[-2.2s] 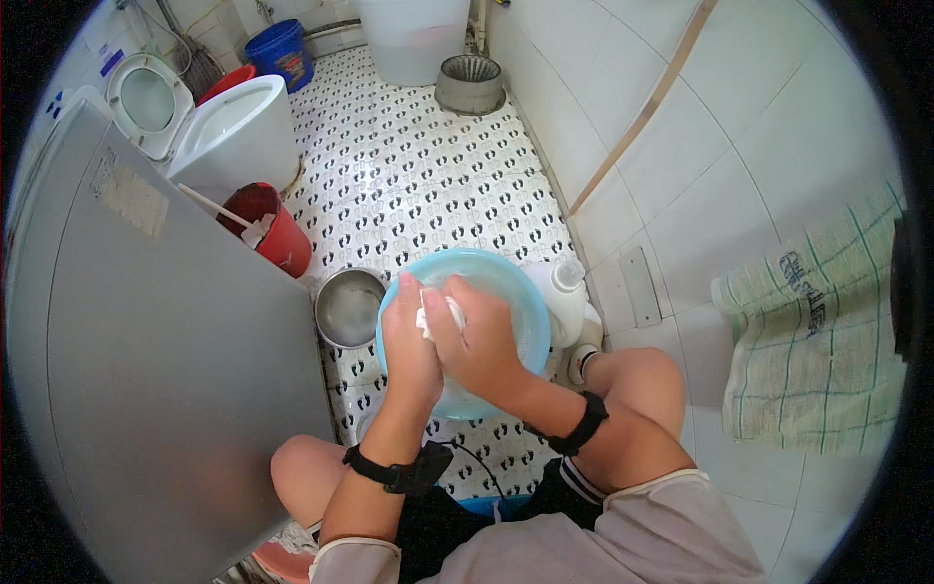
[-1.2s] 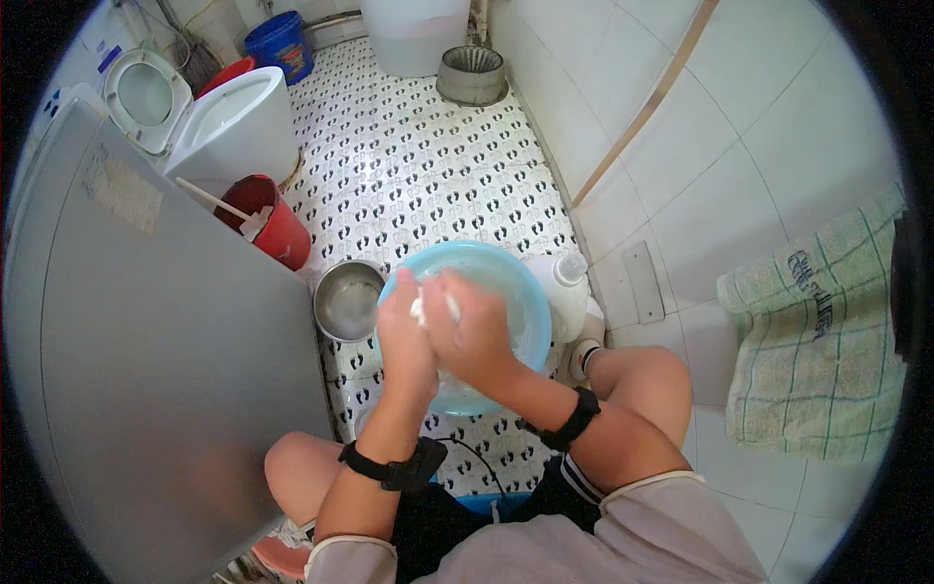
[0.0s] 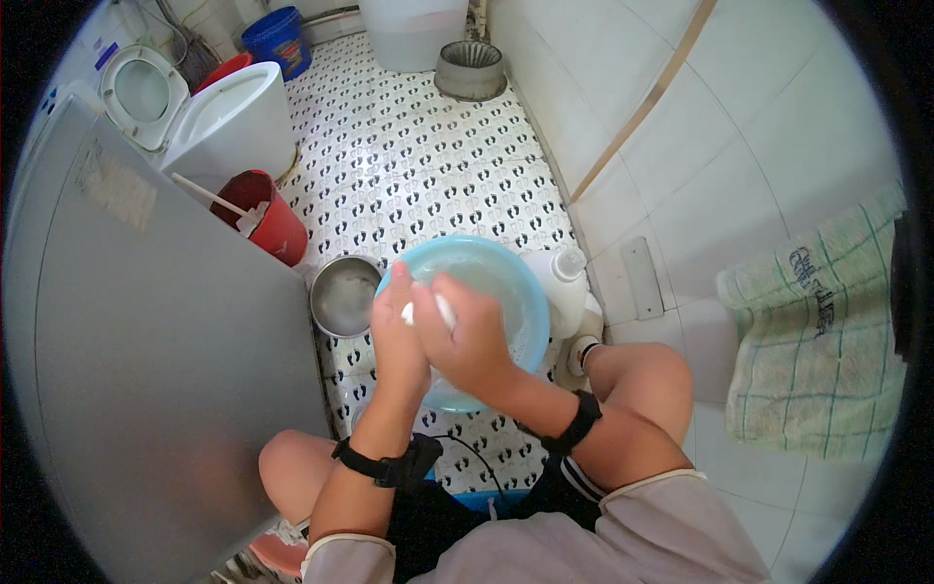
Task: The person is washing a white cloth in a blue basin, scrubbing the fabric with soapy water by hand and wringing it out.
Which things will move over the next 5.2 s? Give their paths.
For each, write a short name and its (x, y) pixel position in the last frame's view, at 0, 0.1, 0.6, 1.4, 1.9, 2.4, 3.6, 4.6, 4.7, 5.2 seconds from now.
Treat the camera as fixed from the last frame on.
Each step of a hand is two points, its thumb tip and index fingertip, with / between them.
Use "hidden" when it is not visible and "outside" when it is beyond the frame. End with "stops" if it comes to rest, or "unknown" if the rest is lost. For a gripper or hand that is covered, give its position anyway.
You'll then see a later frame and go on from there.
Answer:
right hand: (423, 289)/(438, 309) (440, 255)/(454, 277) (417, 283)/(430, 302) (427, 272)/(437, 294) (418, 290)/(430, 311) (430, 271)/(436, 288) (427, 279)/(441, 300) (432, 262)/(439, 283) (427, 271)/(435, 290) (419, 280)/(431, 300)

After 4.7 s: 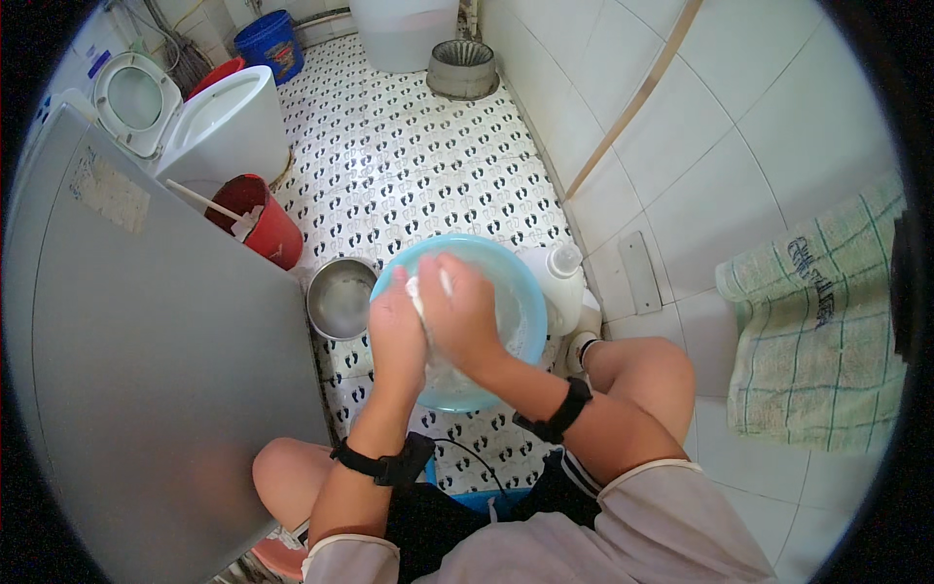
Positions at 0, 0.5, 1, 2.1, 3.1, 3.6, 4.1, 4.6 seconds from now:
white cloth: (423, 312) (425, 311) (419, 318) (423, 316) (439, 324) (425, 313) (438, 321) (429, 314)
left hand: (401, 271)/(431, 287) (385, 281)/(414, 292) (394, 274)/(423, 285) (397, 277)/(430, 294) (409, 286)/(435, 289) (393, 276)/(426, 284) stops
right hand: (422, 269)/(432, 289) (414, 278)/(427, 299) (411, 268)/(425, 289) (416, 279)/(430, 295) (434, 273)/(443, 293) (414, 288)/(425, 303) (428, 266)/(438, 286) (423, 283)/(438, 298)

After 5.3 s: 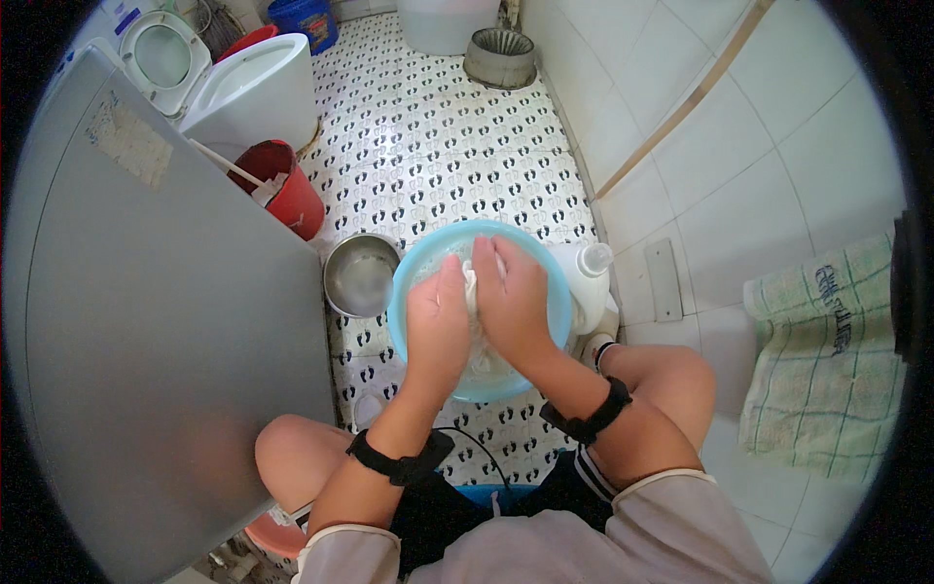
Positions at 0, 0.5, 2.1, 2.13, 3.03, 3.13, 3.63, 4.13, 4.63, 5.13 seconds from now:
white cloth: (474, 308) (467, 306) (488, 304) (489, 303) (483, 297) (480, 293) (466, 307) (472, 319) (464, 333) (466, 319)
left hand: (446, 258)/(474, 284) (435, 255)/(463, 292) (471, 293)/(468, 263) (472, 296)/(469, 266) (428, 236)/(426, 228) (428, 241)/(427, 237) (431, 257)/(427, 251) (448, 273)/(432, 271) (440, 282)/(427, 292) (436, 271)/(425, 271)
right hand: (472, 253)/(481, 273) (454, 280)/(472, 294) (500, 256)/(504, 247) (500, 254)/(505, 244) (530, 259)/(540, 238) (523, 243)/(526, 231) (481, 249)/(487, 249) (483, 272)/(485, 272) (469, 285)/(473, 291) (475, 264)/(481, 269)

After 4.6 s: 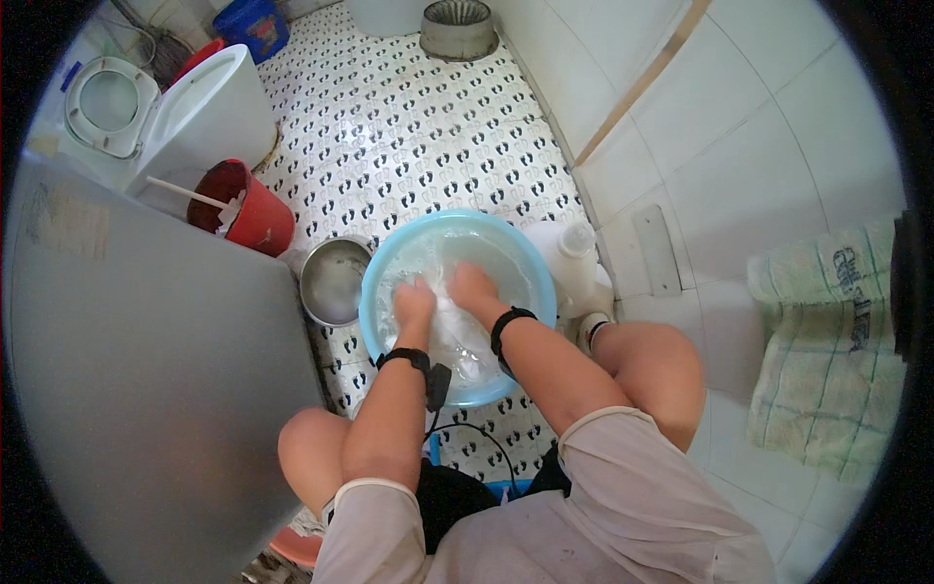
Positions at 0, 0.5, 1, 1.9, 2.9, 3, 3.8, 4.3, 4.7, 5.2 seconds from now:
white cloth: (452, 324) (452, 310) (440, 296) (435, 275) (437, 316) (439, 307) (436, 289) (441, 318) (439, 328) (444, 325)
left hand: (420, 275)/(410, 285) (413, 264)/(403, 264) (364, 230)/(354, 226) (354, 213)/(355, 201) (384, 229)/(414, 230) (395, 228)/(414, 233) (345, 236)/(361, 224) (392, 251)/(418, 245) (377, 224)/(408, 245) (387, 228)/(424, 240)
right hand: (452, 274)/(457, 278) (453, 252)/(461, 255) (445, 247)/(463, 229) (467, 185)/(457, 182) (429, 207)/(445, 238) (441, 195)/(458, 228) (484, 170)/(489, 207) (433, 215)/(444, 239) (413, 233)/(425, 250) (412, 233)/(426, 244)

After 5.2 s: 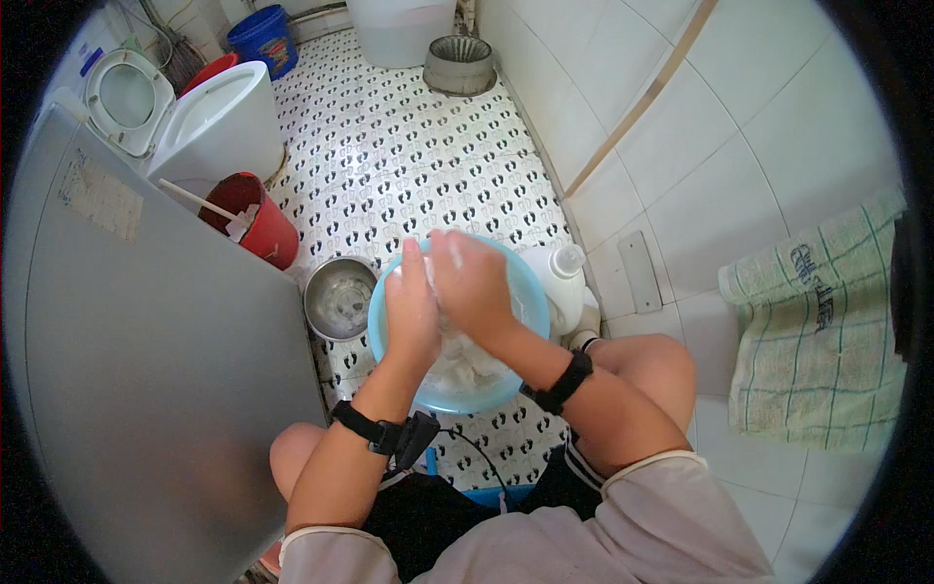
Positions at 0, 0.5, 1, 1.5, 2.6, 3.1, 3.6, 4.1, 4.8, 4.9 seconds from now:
white cloth: (452, 331) (462, 307) (446, 304) (448, 317) (455, 332) (452, 346) (463, 324) (454, 340) (460, 343) (460, 358)
left hand: (403, 246)/(433, 258) (412, 242)/(442, 256) (363, 241)/(390, 250) (380, 229)/(424, 219) (406, 227)/(438, 227) (392, 236)/(430, 228) (399, 228)/(438, 222) (403, 233)/(431, 233) (405, 250)/(422, 243) (395, 253)/(409, 245)
right hand: (428, 249)/(438, 260) (477, 186)/(481, 213) (463, 203)/(483, 231) (431, 214)/(443, 233) (415, 239)/(429, 244) (404, 265)/(428, 274) (428, 217)/(444, 231) (415, 232)/(434, 249) (425, 245)/(443, 261) (423, 256)/(443, 271)

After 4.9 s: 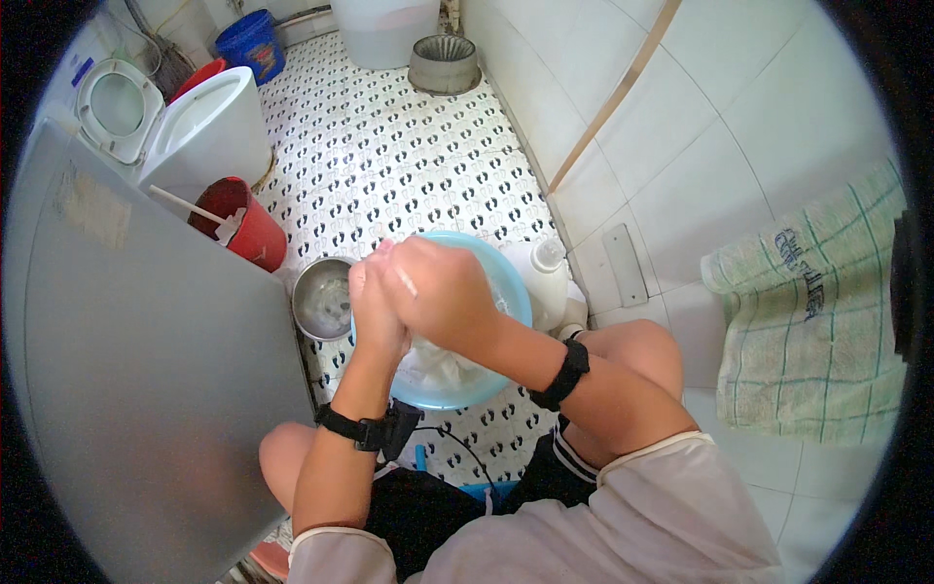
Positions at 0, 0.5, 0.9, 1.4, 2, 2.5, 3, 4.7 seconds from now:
white cloth: (432, 353) (435, 325) (426, 349) (423, 330) (423, 329) (425, 356) (425, 330) (419, 359)
left hand: (367, 253)/(382, 244) (394, 258)/(409, 261) (393, 257)/(413, 257) (393, 256)/(414, 262) (380, 252)/(396, 247) (376, 257)/(394, 253) (377, 262)/(394, 260) (378, 259)/(402, 264)
right hand: (388, 254)/(410, 268) (412, 227)/(420, 251) (399, 255)/(409, 272) (406, 234)/(420, 260) (395, 242)/(411, 256) (379, 280)/(396, 287) (407, 239)/(418, 264) (390, 251)/(403, 271)

